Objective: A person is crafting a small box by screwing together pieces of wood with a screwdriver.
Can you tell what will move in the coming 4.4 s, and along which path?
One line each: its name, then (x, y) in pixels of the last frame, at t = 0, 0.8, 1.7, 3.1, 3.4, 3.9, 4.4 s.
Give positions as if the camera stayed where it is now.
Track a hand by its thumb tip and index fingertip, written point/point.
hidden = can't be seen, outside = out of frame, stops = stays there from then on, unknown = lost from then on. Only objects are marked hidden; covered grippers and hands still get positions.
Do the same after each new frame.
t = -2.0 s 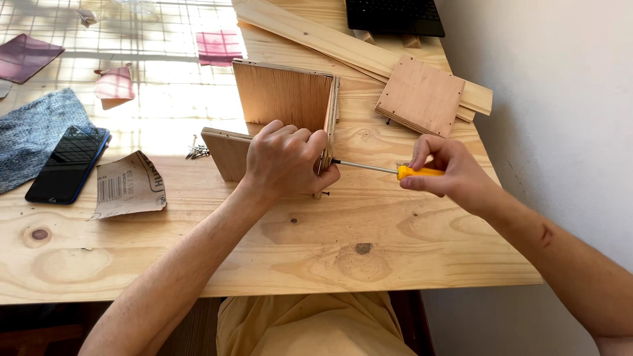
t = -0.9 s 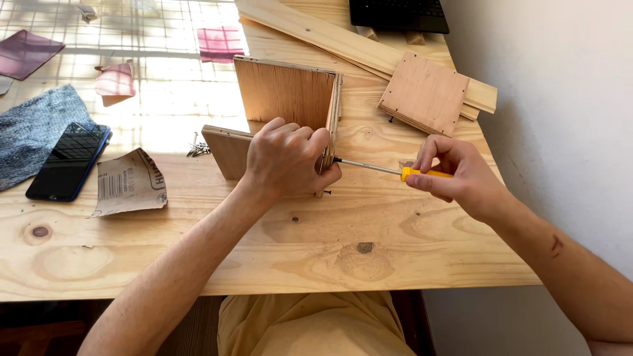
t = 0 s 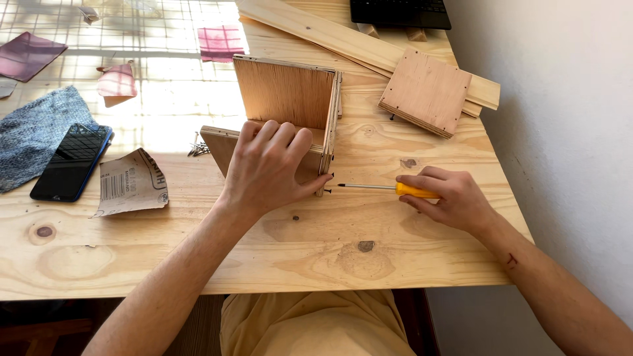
yellow-handled screwdriver: (399, 188) (402, 189) (401, 183) (398, 174) stops
left hand: (325, 174)/(300, 148) (341, 153)/(309, 132) (334, 166)/(304, 149) (332, 163)/(303, 150) (334, 161)/(304, 150) stops
right hand: (405, 195)/(398, 180) (406, 197)/(403, 184) (406, 190)/(406, 179) (399, 178)/(407, 173) (401, 189)/(404, 172) stops

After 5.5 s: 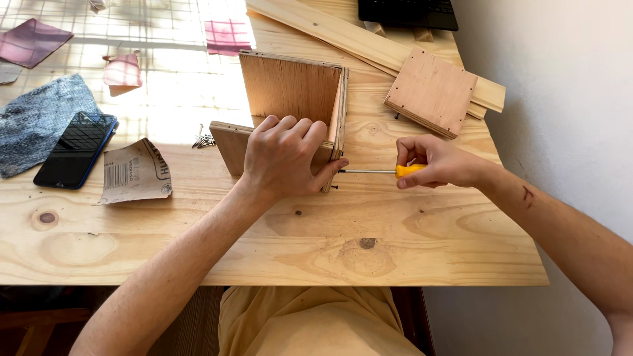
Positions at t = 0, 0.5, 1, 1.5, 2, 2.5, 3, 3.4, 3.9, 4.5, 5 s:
yellow-handled screwdriver: (399, 171) (399, 170) (388, 173) (397, 166) (397, 168) (398, 168) (397, 164) (393, 178) (394, 174) (394, 175) (420, 133)
three-sided plywood box: (293, 115) (291, 112) (290, 113) (289, 113) (290, 114) (291, 115) (289, 113) (288, 114) (287, 115) (286, 116) (290, 131)
left hand: (341, 160)/(312, 145) (339, 158)/(313, 144) (337, 158)/(311, 143) (340, 158)/(311, 144) (341, 158)/(312, 144) (341, 159)/(312, 145) (339, 155)/(309, 145) (340, 157)/(310, 146) (342, 158)/(311, 145) (342, 159)/(310, 148) (362, 88)/(319, 95)
right hand: (399, 188)/(401, 173) (396, 180)/(398, 170) (394, 176)/(392, 175) (391, 168)/(397, 156) (392, 172)/(398, 160) (394, 171)/(399, 160) (396, 170)/(397, 157) (388, 184)/(390, 184) (387, 184)/(392, 174) (388, 187)/(387, 178) (416, 142)/(416, 122)

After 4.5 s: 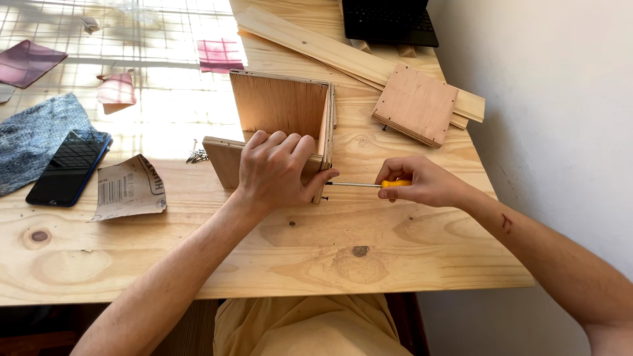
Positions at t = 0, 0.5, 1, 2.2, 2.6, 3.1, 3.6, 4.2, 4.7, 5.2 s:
yellow-handled screwdriver: (385, 184) (407, 143) (423, 167) (415, 162) (407, 163) (407, 160) (407, 169) stops
three-sided plywood box: (280, 130) (284, 144) (280, 137) (277, 132) stops
left hand: (334, 170)/(303, 159) (351, 102)/(311, 109) (287, 173)/(314, 119) (286, 137)/(323, 114) (296, 132)/(318, 111) (292, 135)/(316, 110) (283, 155)/(340, 140) stops
right hand: (379, 196)/(378, 187) (404, 152)/(403, 133) (429, 176)/(428, 159) (425, 177)/(429, 153) (421, 175)/(414, 159) (419, 178)/(416, 151) (419, 184)/(426, 164) (419, 183)/(436, 163) (412, 190)/(426, 168) (410, 183)/(427, 165)

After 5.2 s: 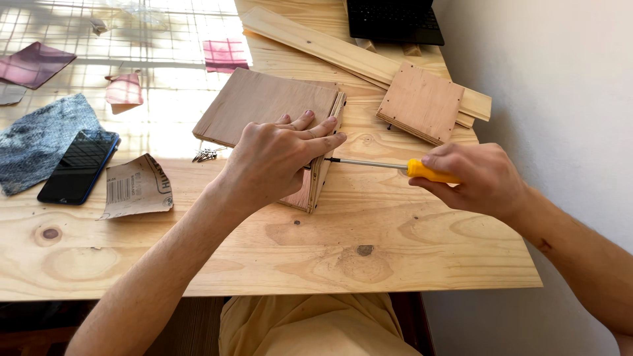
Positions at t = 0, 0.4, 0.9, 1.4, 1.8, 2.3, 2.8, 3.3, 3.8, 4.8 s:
left hand: (289, 155)/(343, 139) (293, 153)/(345, 140) (295, 154)/(346, 140) (294, 153)/(345, 140) (296, 151)/(344, 141) (295, 153)/(345, 140) (287, 155)/(342, 140) (282, 155)/(342, 140) (278, 156)/(340, 138) (260, 137)/(294, 99)
right hand: (413, 183)/(430, 165) (418, 188)/(435, 173) (419, 190)/(437, 177) (419, 185)/(445, 179) (416, 196)/(437, 194) (416, 178)/(434, 181) (413, 196)/(434, 191) (412, 190)/(439, 186) (407, 187)/(438, 182) (411, 185)/(420, 167)

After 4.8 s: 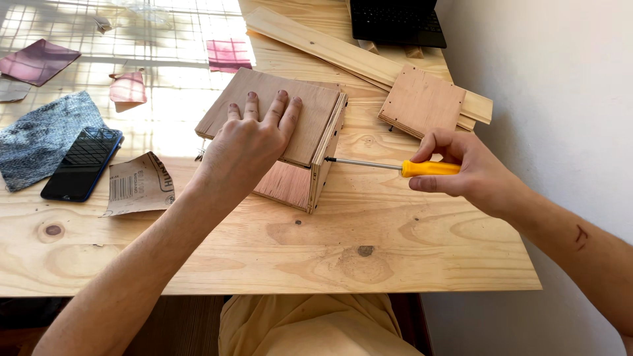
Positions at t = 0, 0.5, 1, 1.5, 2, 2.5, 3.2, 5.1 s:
three-sided plywood box: (280, 134) (279, 139) (280, 139) (281, 142) (281, 143) (279, 139) (278, 138) (342, 144)
left hand: (262, 136)/(296, 99) (252, 144)/(296, 103) (249, 148)/(290, 104) (251, 149)/(291, 107) (254, 147)/(292, 106) (255, 142)/(292, 103) (261, 139)/(290, 102) unknown
right hand: (411, 186)/(421, 168) (415, 187)/(427, 178) (412, 178)/(421, 163) (414, 189)/(418, 162) (412, 170)/(425, 162) (416, 186)/(426, 169) (410, 173)/(422, 175) (387, 155)/(390, 106)

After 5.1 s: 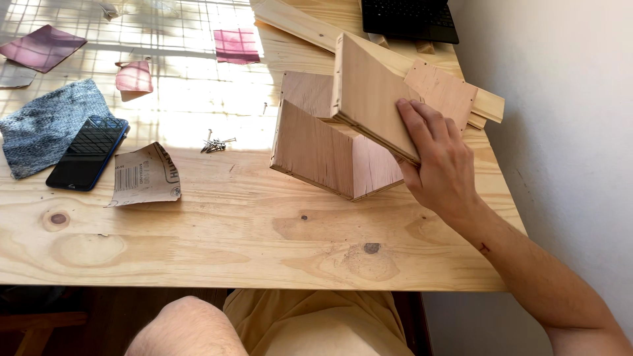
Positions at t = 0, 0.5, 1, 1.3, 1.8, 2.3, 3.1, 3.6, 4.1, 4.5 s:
three-sided plywood box: (351, 138) (343, 162) (342, 163) (346, 159) (358, 163) (352, 162) (345, 194) (347, 196) (336, 193) (328, 184)
square plywood panel with holes: (308, 95) (308, 95) (308, 95) (308, 95) (324, 98) (305, 57) (361, 133) (364, 130) (361, 123) (350, 116)
right hand: (397, 151)/(402, 101) (380, 177)/(399, 135) (373, 182)/(379, 155) (379, 164)/(380, 146) (388, 167)/(387, 152) (387, 159)/(388, 157) (379, 178)/(388, 182) (385, 173)/(393, 186) (376, 160)/(386, 159) (388, 139)/(393, 138)

